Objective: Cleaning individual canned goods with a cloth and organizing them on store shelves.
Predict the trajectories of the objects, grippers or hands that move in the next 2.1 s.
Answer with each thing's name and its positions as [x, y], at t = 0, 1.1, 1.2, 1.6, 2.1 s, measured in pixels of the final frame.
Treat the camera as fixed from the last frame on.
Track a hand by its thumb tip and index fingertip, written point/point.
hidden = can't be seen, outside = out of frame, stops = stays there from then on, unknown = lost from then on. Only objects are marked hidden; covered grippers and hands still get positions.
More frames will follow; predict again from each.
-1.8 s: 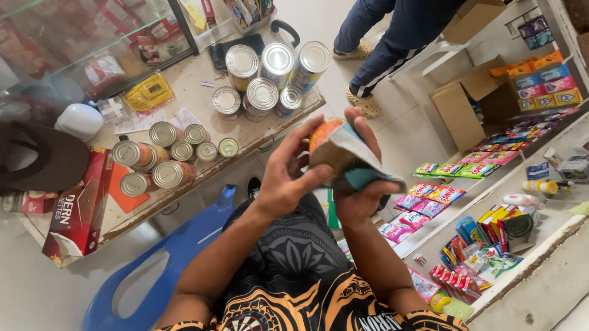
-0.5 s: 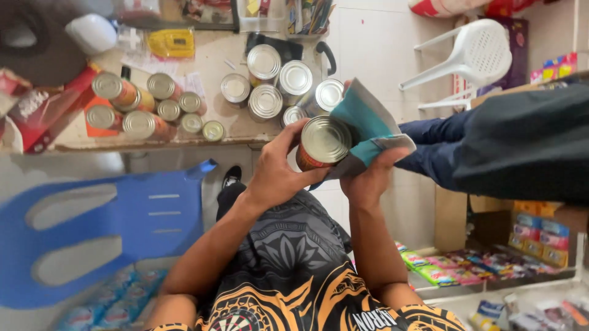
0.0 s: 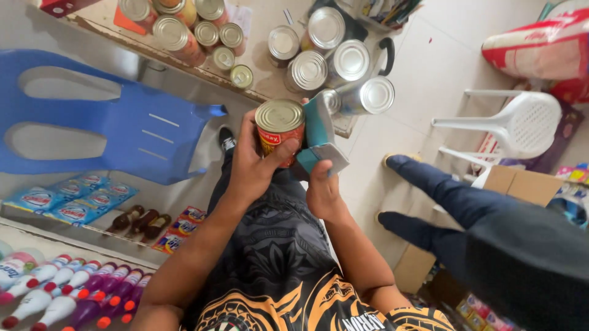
teal and grey cloth: [319, 138] [95, 103] [73, 108] outside outside
red Holiday corned beef can: [280, 131] [89, 151] [79, 156] [31, 174] outside
left hand: [303, 145]/[280, 113] [87, 176]/[65, 124] [76, 180]/[59, 132] [26, 188]/[28, 161] outside
right hand: [327, 165]/[307, 138] [78, 90]/[111, 100] [57, 94]/[92, 106] outside outside

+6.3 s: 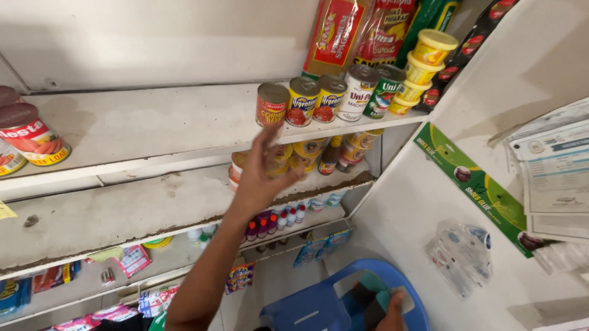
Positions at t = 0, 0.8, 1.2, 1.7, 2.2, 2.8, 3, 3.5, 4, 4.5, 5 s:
teal and grey cloth: hidden [381, 300] outside outside outside outside outside outside outside outside outside
left hand: [304, 170]/[275, 124] [344, 269]/[350, 233] outside outside outside outside outside outside outside outside outside

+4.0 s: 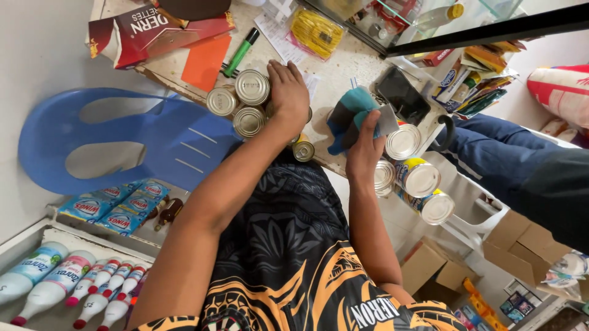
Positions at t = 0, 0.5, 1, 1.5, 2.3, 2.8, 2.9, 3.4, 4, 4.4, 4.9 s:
teal and grey cloth: [356, 118] [374, 117] [351, 125] [276, 189] [58, 273] outside [4, 279] outside outside outside outside
red Holiday corned beef can: [284, 93] [290, 110] [299, 136] [231, 215] [55, 281] [19, 309] [21, 316] outside outside outside outside
left hand: [296, 87]/[288, 59] [308, 91]/[310, 59] [307, 151]/[299, 94] [250, 230]/[218, 179] [44, 288]/[19, 241] outside outside outside outside outside outside
right hand: [376, 114]/[361, 105] [396, 121]/[384, 110] [345, 159]/[347, 139] [280, 238]/[269, 177] [67, 288]/[44, 249] [7, 277]/outside [23, 285]/outside outside outside outside outside

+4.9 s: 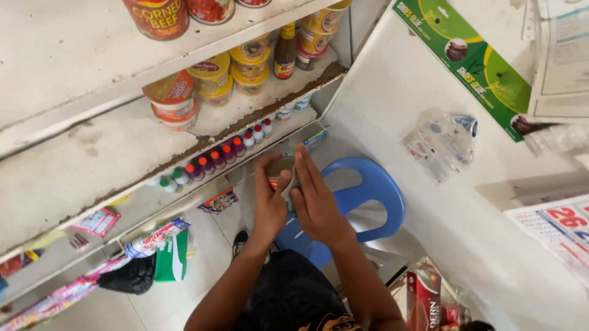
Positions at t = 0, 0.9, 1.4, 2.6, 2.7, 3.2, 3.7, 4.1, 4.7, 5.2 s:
teal and grey cloth: [293, 191] [127, 263] outside outside outside outside outside outside outside outside
red Holiday corned beef can: [279, 175] [102, 274] outside outside outside outside outside outside outside outside
left hand: [289, 170]/[279, 152] [108, 273]/[73, 258] outside outside outside outside outside outside outside outside
right hand: [292, 188]/[294, 153] [135, 274]/[114, 237] outside outside outside outside outside outside outside outside

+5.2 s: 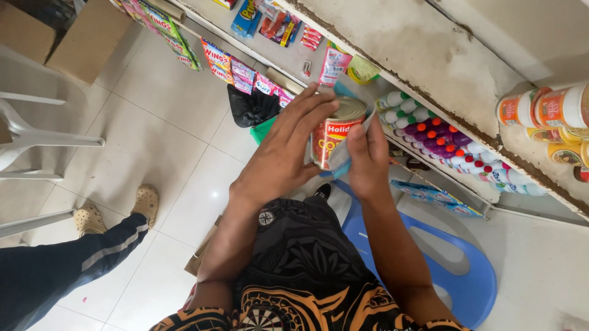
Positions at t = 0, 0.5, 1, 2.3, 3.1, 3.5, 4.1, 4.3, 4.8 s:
teal and grey cloth: [354, 138] [347, 156] [350, 167] [349, 119] [337, 92] [336, 115] [377, 108] [353, 92] [334, 82]
red Holiday corned beef can: [337, 134] [336, 141] [342, 143] [329, 110] [316, 80] [317, 104] [360, 96] [333, 83] [323, 66]
left hand: [330, 171]/[335, 105] [333, 171]/[333, 117] [342, 172]/[338, 119] [313, 136]/[304, 90] [295, 101]/[290, 56] [311, 126]/[295, 85] [333, 107]/[338, 76] [276, 31]/[310, 32] outside
right hand: [356, 128]/[345, 108] [365, 130]/[343, 117] [376, 139]/[349, 133] [349, 121]/[358, 81] [343, 93]/[351, 54] [324, 130]/[347, 71] [333, 111]/[380, 62] [317, 92]/[359, 48] [307, 71]/[352, 35]

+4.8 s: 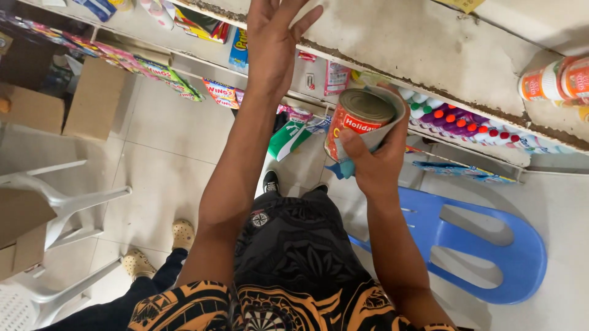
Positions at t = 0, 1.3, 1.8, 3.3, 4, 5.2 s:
teal and grey cloth: [373, 136] [362, 139] [368, 131] [358, 123] [337, 135] [409, 186]
red Holiday corned beef can: [359, 122] [345, 127] [351, 119] [341, 110] [331, 113] [394, 173]
left hand: outside outside outside outside [334, 140]/[313, 89] [405, 207]/[412, 155]
right hand: [345, 132]/[381, 87] [331, 136]/[369, 89] [335, 127]/[378, 81] [325, 120]/[366, 75] [360, 139]/[363, 79] [426, 149]/[410, 137]

